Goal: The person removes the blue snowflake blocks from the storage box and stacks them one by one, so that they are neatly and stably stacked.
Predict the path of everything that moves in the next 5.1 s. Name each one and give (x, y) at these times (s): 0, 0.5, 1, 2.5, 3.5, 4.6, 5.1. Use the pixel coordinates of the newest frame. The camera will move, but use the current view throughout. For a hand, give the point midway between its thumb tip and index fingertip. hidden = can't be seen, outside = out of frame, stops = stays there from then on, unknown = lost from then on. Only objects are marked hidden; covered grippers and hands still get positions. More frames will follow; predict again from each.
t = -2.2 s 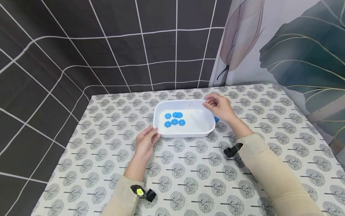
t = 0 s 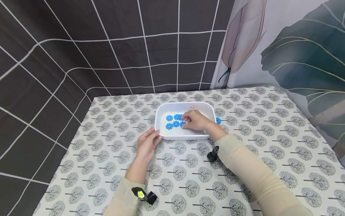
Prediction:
blue snowflake block: (183, 124) (184, 124) (186, 123) (188, 114) (196, 109) (207, 105) (211, 106)
right hand: (184, 124) (185, 126) (187, 125) (189, 115) (197, 110) (209, 107) (212, 108)

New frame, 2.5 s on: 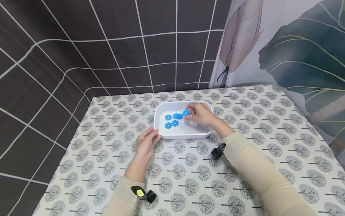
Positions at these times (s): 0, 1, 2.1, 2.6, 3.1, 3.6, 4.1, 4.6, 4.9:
blue snowflake block: (187, 113) (195, 108) (205, 104) (209, 105) (213, 106) (216, 106) (220, 108) (217, 113) (217, 117)
right hand: (187, 114) (196, 109) (207, 106) (210, 107) (215, 108) (218, 107) (220, 109) (220, 115) (218, 119)

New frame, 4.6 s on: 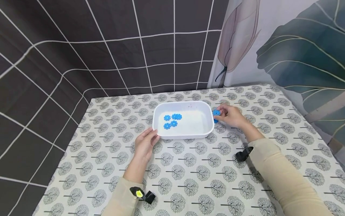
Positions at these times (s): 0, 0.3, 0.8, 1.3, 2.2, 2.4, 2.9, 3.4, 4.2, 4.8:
right hand: (218, 114) (217, 119) (216, 119) (214, 99) (196, 103) (193, 104) (188, 107) (183, 111) (180, 116) (181, 120)

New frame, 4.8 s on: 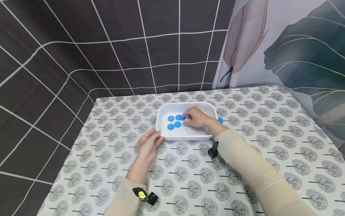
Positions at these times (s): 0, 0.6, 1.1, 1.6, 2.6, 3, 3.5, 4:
blue snowflake block: (183, 118) (183, 119) (183, 119) (183, 120) (186, 113) (188, 112) (193, 110) (199, 108)
right hand: (185, 121) (185, 120) (185, 120) (184, 122) (187, 115) (190, 114) (195, 112) (200, 110)

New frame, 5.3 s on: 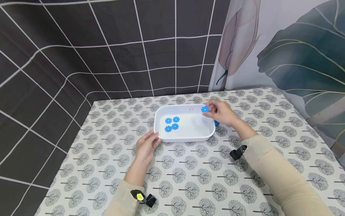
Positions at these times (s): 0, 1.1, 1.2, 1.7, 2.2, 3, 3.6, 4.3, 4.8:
blue snowflake block: (205, 109) (212, 109) (213, 109) (216, 109) (218, 112) (216, 118) (217, 120) stops
right hand: (207, 111) (215, 112) (216, 112) (218, 112) (220, 114) (218, 121) (218, 123) (214, 105) (200, 105)

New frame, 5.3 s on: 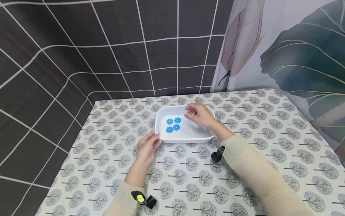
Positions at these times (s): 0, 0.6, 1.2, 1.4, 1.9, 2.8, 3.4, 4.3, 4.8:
blue snowflake block: (176, 127) (176, 127) (176, 127) (176, 127) (178, 128) (180, 126) (180, 123) (186, 115) (188, 113)
right hand: (187, 113) (179, 118) (179, 124) (179, 127) (181, 130) (181, 128) (182, 124) (188, 117) (190, 115)

